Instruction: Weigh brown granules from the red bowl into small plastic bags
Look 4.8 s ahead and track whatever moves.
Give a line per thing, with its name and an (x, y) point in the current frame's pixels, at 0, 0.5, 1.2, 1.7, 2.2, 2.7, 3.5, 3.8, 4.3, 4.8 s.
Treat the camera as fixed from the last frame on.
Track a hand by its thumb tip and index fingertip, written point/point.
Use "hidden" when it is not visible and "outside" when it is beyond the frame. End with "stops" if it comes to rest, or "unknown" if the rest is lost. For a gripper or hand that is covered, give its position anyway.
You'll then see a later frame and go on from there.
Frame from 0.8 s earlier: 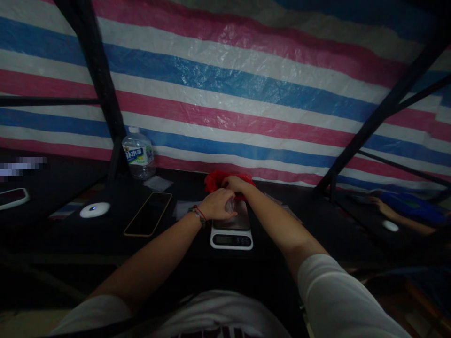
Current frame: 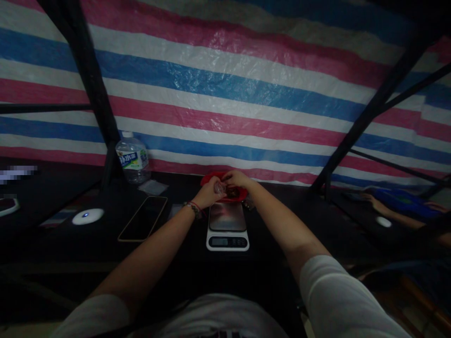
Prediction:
small clear plastic cup: (220, 189) (220, 185) (219, 187) (219, 187) (215, 185) (213, 187) stops
left hand: (226, 196)/(223, 186) (224, 189)/(216, 184) (224, 193)/(218, 187) (224, 194)/(219, 187) (220, 189)/(214, 183) (218, 191)/(212, 184) (219, 194)/(214, 186) (216, 191)/(209, 184) (215, 190)/(209, 184) (217, 193)/(212, 186)

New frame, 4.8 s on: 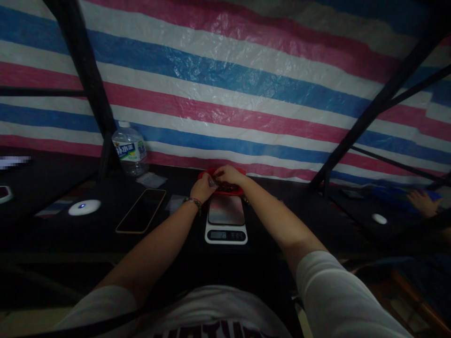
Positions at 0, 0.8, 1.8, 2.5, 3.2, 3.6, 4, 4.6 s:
small clear plastic cup: (212, 182) (213, 182) (216, 183) (215, 182) (229, 202) (229, 211) stops
small clear plastic bag: hidden hidden hidden hidden (218, 197) (210, 191) (230, 206) (235, 202)
left hand: (216, 186)/(211, 180) (216, 186)/(211, 180) (220, 187)/(215, 180) (219, 186)/(213, 180) (228, 210)/(225, 198) (221, 201)/(220, 188) (233, 215)/(242, 194) (227, 201)/(226, 188)
right hand: (218, 179)/(213, 177) (220, 179)/(215, 176) (222, 177)/(219, 177) (224, 178)/(221, 177) (247, 188)/(242, 185) (250, 188)/(246, 186) (233, 205)/(232, 213) (243, 203)/(236, 197)

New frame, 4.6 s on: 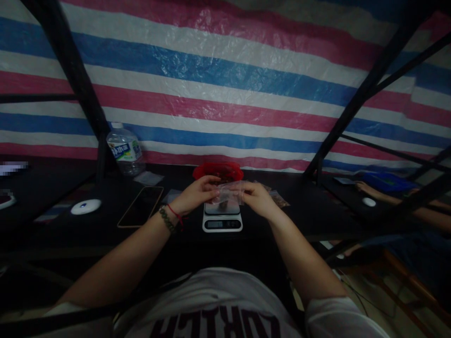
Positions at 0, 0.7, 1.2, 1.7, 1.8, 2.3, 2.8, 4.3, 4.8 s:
small clear plastic cup: (223, 204) (223, 204) (223, 204) (224, 201) (224, 200) (225, 198) (227, 193) (226, 199) (224, 200)
small clear plastic bag: (228, 193) (226, 195) (226, 193) (219, 205) (217, 201) (210, 195) (215, 197) (196, 185) (188, 185)
left hand: (220, 193)/(220, 182) (216, 183)/(213, 180) (218, 182)/(214, 185) (228, 218)/(230, 193) (223, 209)/(225, 192) (213, 202)/(213, 188) (221, 204)/(219, 189) (203, 175)/(202, 170) (189, 171)/(187, 170)
right hand: (235, 193)/(228, 189) (232, 203)/(226, 189) (232, 201)/(227, 186) (224, 205)/(217, 204) (229, 195)/(221, 195) (224, 205)/(224, 194) (226, 200)/(228, 188) (227, 203)/(223, 190) (221, 180)/(216, 179)

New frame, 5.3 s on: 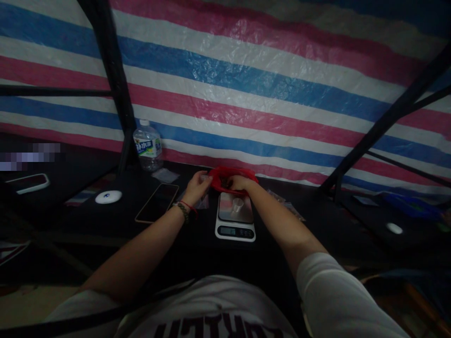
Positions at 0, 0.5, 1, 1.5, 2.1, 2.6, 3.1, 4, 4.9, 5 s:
small clear plastic cup: (237, 206) (237, 206) (234, 193) (230, 186) (226, 179) (226, 179) (224, 177) (225, 178) (219, 174) (219, 174)
right hand: (232, 191)/(226, 188) (232, 188)/(228, 187) (232, 191)/(229, 189) (235, 185)/(232, 185) (227, 178)/(227, 180) (234, 175)/(228, 175) (232, 189)/(228, 189) (230, 178)/(226, 177) (225, 185)/(220, 185) (228, 185)/(224, 186)

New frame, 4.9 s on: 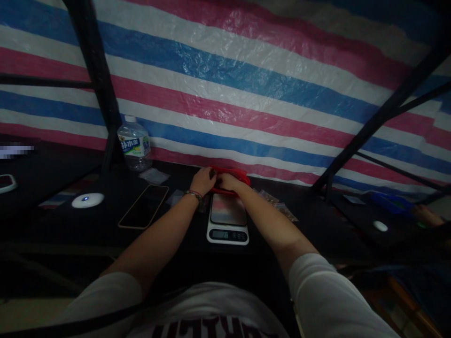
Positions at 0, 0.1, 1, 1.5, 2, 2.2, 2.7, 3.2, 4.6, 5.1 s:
small clear plastic cup: (212, 175) (213, 174) (213, 176) (215, 178) (216, 179) (217, 179) (217, 179) (217, 179) (221, 180) (230, 207)
left hand: (215, 176)/(214, 172) (215, 175)/(214, 171) (216, 177)/(214, 175) (217, 180)/(216, 178) (218, 183)/(217, 181) (219, 184)/(218, 177) (219, 184)/(219, 180) (219, 184)/(219, 179) (225, 184)/(225, 177) (225, 206)/(229, 189)
right hand: (219, 186)/(213, 186) (221, 185)/(217, 186) (222, 187)/(219, 187) (223, 188)/(219, 188) (228, 181)/(223, 180) (224, 176)/(219, 173) (221, 179)/(216, 174) (226, 176)/(217, 174) (239, 181)/(234, 179) (256, 192)/(251, 188)

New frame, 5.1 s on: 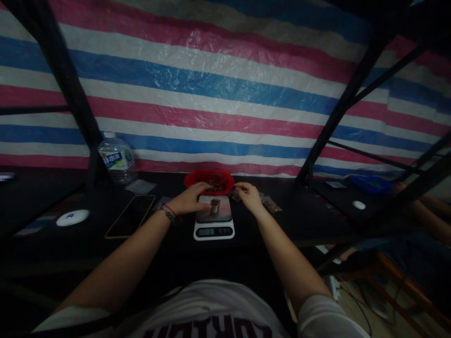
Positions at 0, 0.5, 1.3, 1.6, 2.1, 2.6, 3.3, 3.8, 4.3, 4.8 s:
small clear plastic cup: (215, 206) (215, 207) (215, 207) (215, 207) (220, 184) (219, 183) (219, 182) (219, 185) (216, 205) hidden
small clear plastic bag: hidden (189, 203) (181, 195) (179, 195) (181, 195) (181, 195) (183, 195) (182, 195) (188, 198) (211, 215)
left hand: (209, 206)/(212, 189) (191, 217)/(195, 196) (181, 182)/(182, 179) (178, 179)/(183, 180) (180, 182)/(186, 183) (183, 182)/(187, 184) (184, 183)/(188, 185) (184, 184)/(189, 185) (195, 191)/(195, 188) (215, 223)/(219, 208)
right hand: (238, 188)/(234, 186) (238, 191)/(234, 189) (235, 193)/(232, 192) (222, 206)/(222, 191) (216, 190)/(215, 181) (216, 189)/(215, 180) (217, 187)/(216, 176) (218, 191)/(217, 180) (226, 203)/(218, 193) (214, 212)/(211, 219)

